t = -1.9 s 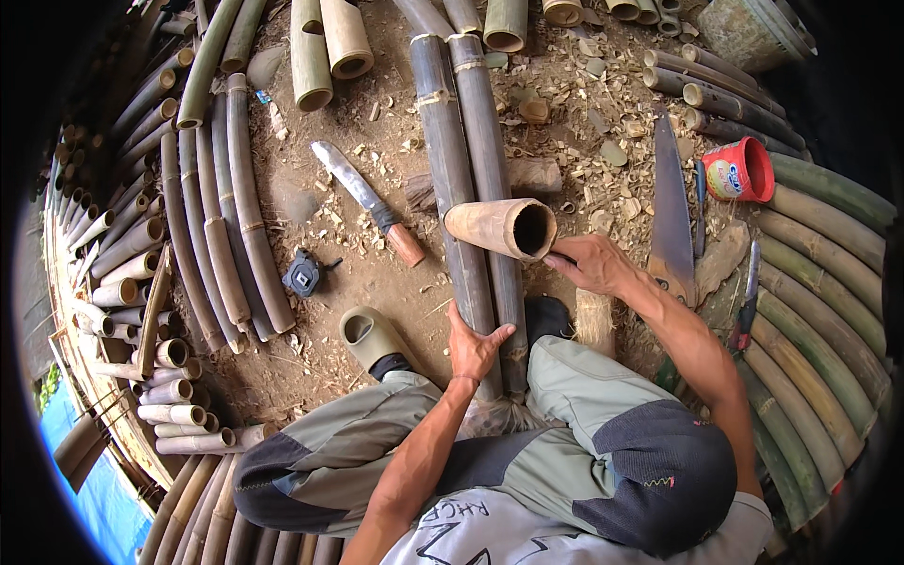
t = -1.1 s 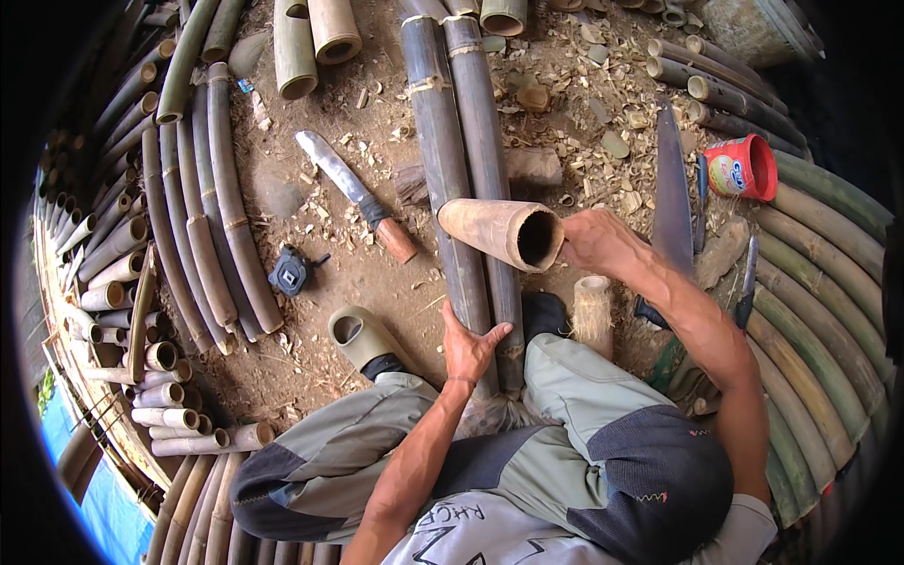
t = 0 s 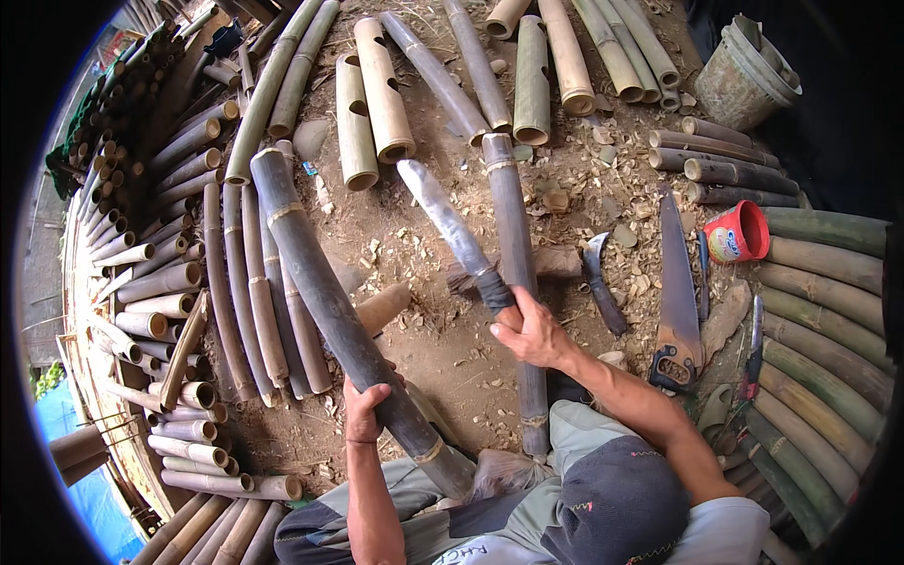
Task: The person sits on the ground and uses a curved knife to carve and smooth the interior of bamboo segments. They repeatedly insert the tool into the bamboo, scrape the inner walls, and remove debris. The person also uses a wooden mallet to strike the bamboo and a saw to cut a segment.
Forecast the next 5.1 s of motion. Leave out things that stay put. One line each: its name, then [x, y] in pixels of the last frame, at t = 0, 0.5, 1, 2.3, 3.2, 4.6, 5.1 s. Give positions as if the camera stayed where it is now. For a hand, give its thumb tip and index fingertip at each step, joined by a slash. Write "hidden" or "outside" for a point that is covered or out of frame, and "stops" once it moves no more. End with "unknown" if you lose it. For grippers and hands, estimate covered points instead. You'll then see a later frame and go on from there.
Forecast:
dark bamboo pole with pale side peg: [332, 314] [412, 313] [428, 303] [344, 153] [353, 205] stops
machete with orange handle: [469, 251] [635, 257] [634, 266] [793, 270] [781, 350] [439, 203] [451, 272]
frayed bamboo mallet: [612, 364] [612, 364] [612, 364] [612, 364] [612, 364] [610, 406] [676, 310]
grey-purple bamboo pole: [520, 275] [520, 275] [520, 275] [520, 275] [522, 294] [518, 252] [518, 252]
left hand: [385, 385]/[381, 359] [447, 429]/[447, 383] [465, 406]/[465, 371] [351, 240]/[317, 205] [540, 299]/[518, 291] [408, 261]/[410, 248] [440, 280]/[402, 280]
right hand: [498, 328]/[502, 296] [638, 314]/[630, 289] [639, 307]/[630, 294] [799, 298]/[795, 272] [766, 378]/[777, 357] [593, 447]/[632, 419] [660, 383]/[675, 330]

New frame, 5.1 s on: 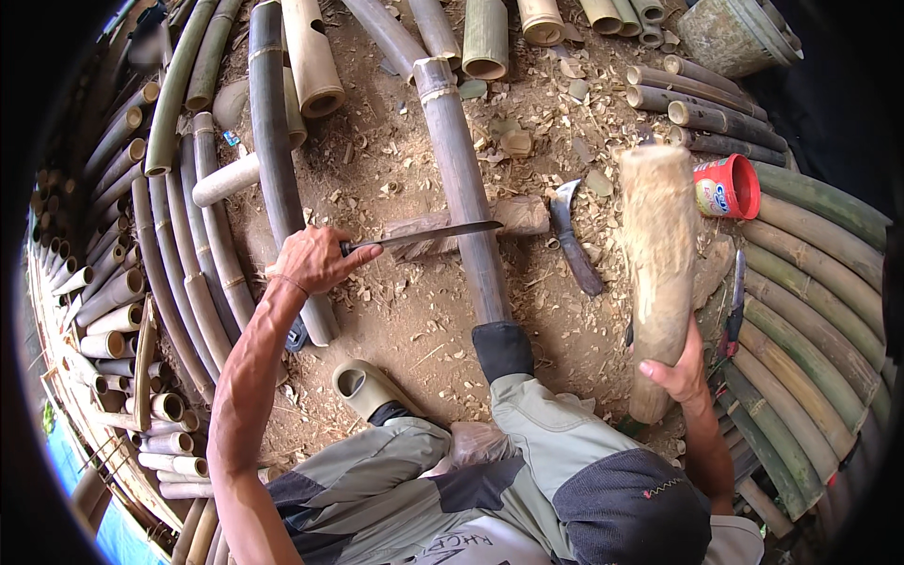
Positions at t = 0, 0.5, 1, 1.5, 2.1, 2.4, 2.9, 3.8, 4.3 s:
machete with orange handle: [393, 242] [394, 248] [389, 241] [400, 243] [410, 300] [408, 309] [403, 303] [398, 290] [407, 292]
frayed bamboo mallet: [661, 275] [589, 181] [507, 222] [515, 216] [648, 195] [627, 191] [517, 237] [550, 275] [495, 437]
left hand: [381, 253]/[340, 254] [380, 258]/[348, 258] [388, 249]/[344, 260] [386, 255]/[344, 260] [379, 313]/[368, 295] [376, 328]/[369, 317] [375, 319]/[368, 310] [376, 303]/[366, 297] [377, 303]/[368, 297]
right hand: [645, 367]/[660, 301] [582, 297]/[621, 198] [555, 265]/[581, 181] [554, 272]/[571, 186] [633, 283]/[653, 204] [620, 284]/[638, 201] [577, 322]/[593, 229] [566, 332]/[536, 305] [560, 380]/[526, 352]

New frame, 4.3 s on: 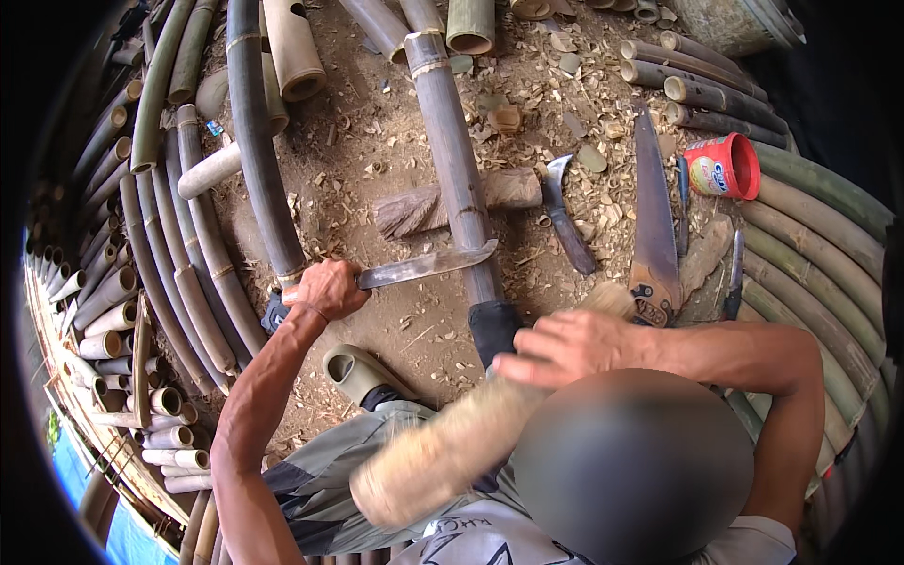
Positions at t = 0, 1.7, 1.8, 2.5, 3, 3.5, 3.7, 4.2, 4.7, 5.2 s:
machete with orange handle: [394, 271] [384, 214] [385, 214] [384, 220] [382, 235] [390, 271] [392, 265] [387, 260] [389, 225] [381, 232]
frayed bamboo mallet: [480, 421] [618, 190] [618, 184] [496, 200] [499, 160] [499, 159] [497, 311] [515, 271] [533, 168] [575, 272]
left hand: [363, 284]/[355, 278] [361, 223]/[332, 222] [361, 223]/[332, 221] [366, 229]/[340, 229] [367, 247]/[337, 244] [367, 291]/[356, 277] [361, 277]/[349, 268] [368, 276]/[347, 264] [368, 234]/[340, 239] [363, 267]/[350, 271]
right hand: [550, 359]/[513, 331] [621, 291]/[634, 205] [621, 289]/[634, 198] [543, 263]/[539, 184] [540, 247]/[557, 154] [551, 258]/[567, 154] [557, 282]/[515, 262] [569, 285]/[515, 234] [562, 261]/[588, 168] [568, 337]/[609, 284]

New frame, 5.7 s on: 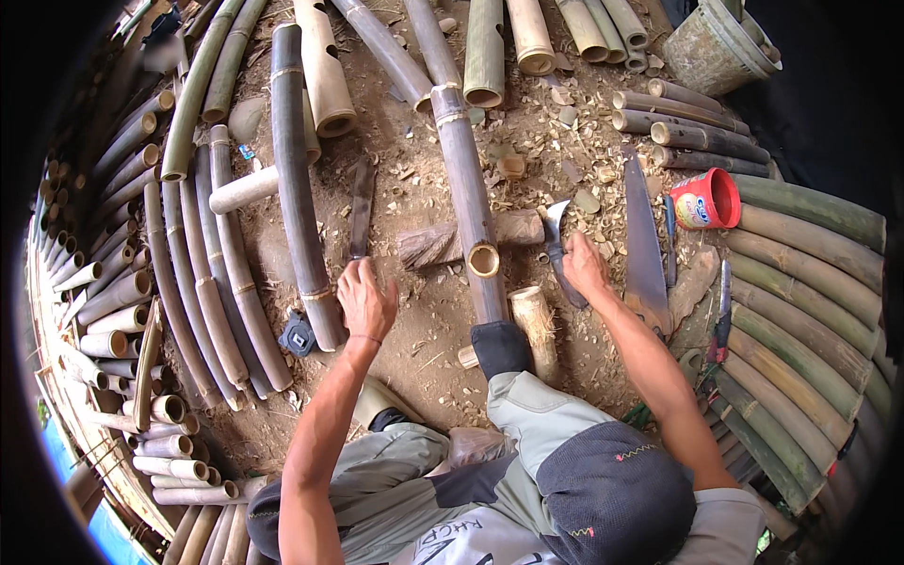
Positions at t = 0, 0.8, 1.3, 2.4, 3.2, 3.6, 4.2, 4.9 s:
curved carving knife: [561, 258] [505, 173] [469, 245] [469, 272] [453, 245] [494, 252] [499, 252] [467, 150]
left hand: [390, 280]/[365, 259] [511, 283]/[560, 285] [483, 303]/[472, 333] [481, 383]/[465, 362] [402, 309]/[407, 298] [489, 368]/[478, 338] [517, 362]/[491, 324] [467, 232]/[457, 233]
right hand: [561, 260]/[569, 247] [556, 292]/[532, 268] [476, 341]/[482, 320] [471, 315]/[474, 334] [467, 292]/[447, 299] [496, 297]/[482, 317] [495, 298]/[493, 322] [498, 259]/[484, 249]

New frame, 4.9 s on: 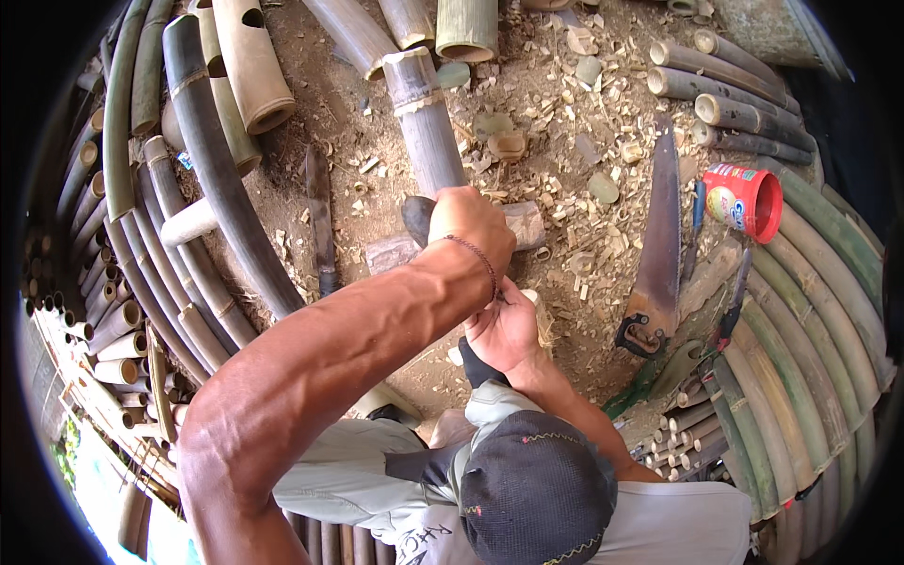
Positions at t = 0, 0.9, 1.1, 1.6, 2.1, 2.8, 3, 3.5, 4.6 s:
curved carving knife: [445, 230] [529, 297] [541, 262] [546, 314] [480, 324] [501, 221] [544, 321] [432, 321] [475, 344]
left hand: [461, 257]/[448, 260] [520, 284]/[530, 311] [476, 282]/[488, 281] [513, 300]/[541, 307] [476, 303]/[468, 325] [448, 273]/[489, 281] [519, 352]/[520, 324] [412, 357]/[401, 337] [460, 384]/[452, 367]
right hand: [499, 271]/[482, 268] [538, 312]/[534, 287] [506, 304]/[512, 302] [540, 329]/[538, 311] [476, 343]/[485, 325] [482, 266]/[485, 257] [514, 320]/[525, 306] [431, 297]/[415, 323] [473, 328]/[469, 340]

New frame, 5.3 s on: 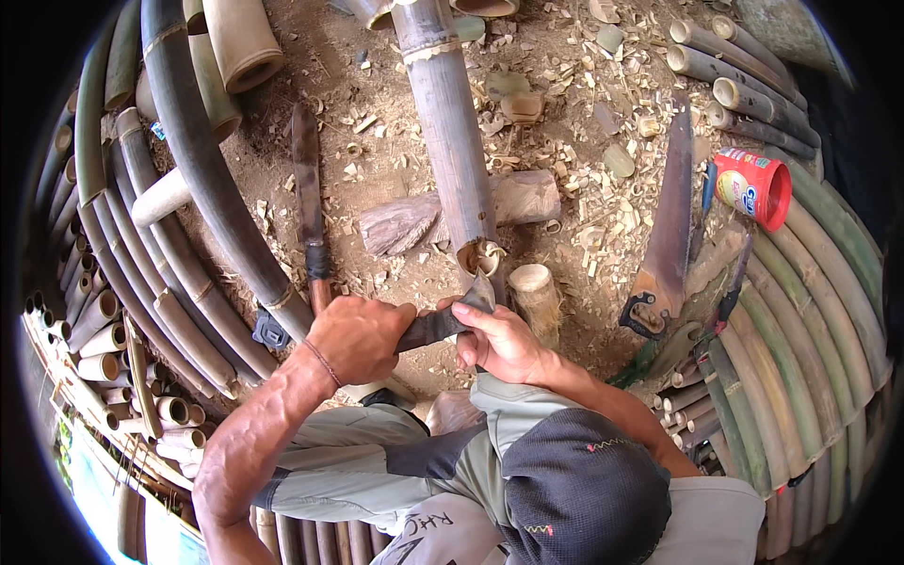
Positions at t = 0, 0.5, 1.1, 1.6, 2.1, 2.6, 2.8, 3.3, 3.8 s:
curved carving knife: [441, 323] [442, 325] [503, 311] [453, 280] [463, 326] [544, 292] [541, 277] [537, 214] [547, 303]
left hand: [392, 348]/[395, 325] [394, 344]/[395, 331] [513, 366]/[491, 332] [407, 287]/[402, 288] [444, 354]/[418, 347] [537, 267]/[529, 296] [525, 259]/[545, 284] [461, 249]/[488, 245] [521, 277]/[544, 272]
right hand: [462, 307]/[440, 310] [465, 309]/[443, 308] [496, 291]/[494, 309] [477, 262]/[458, 257] [471, 318]/[449, 309] [536, 305]/[539, 280] [547, 293]/[548, 271] [508, 256]/[518, 254] [557, 309]/[549, 291]

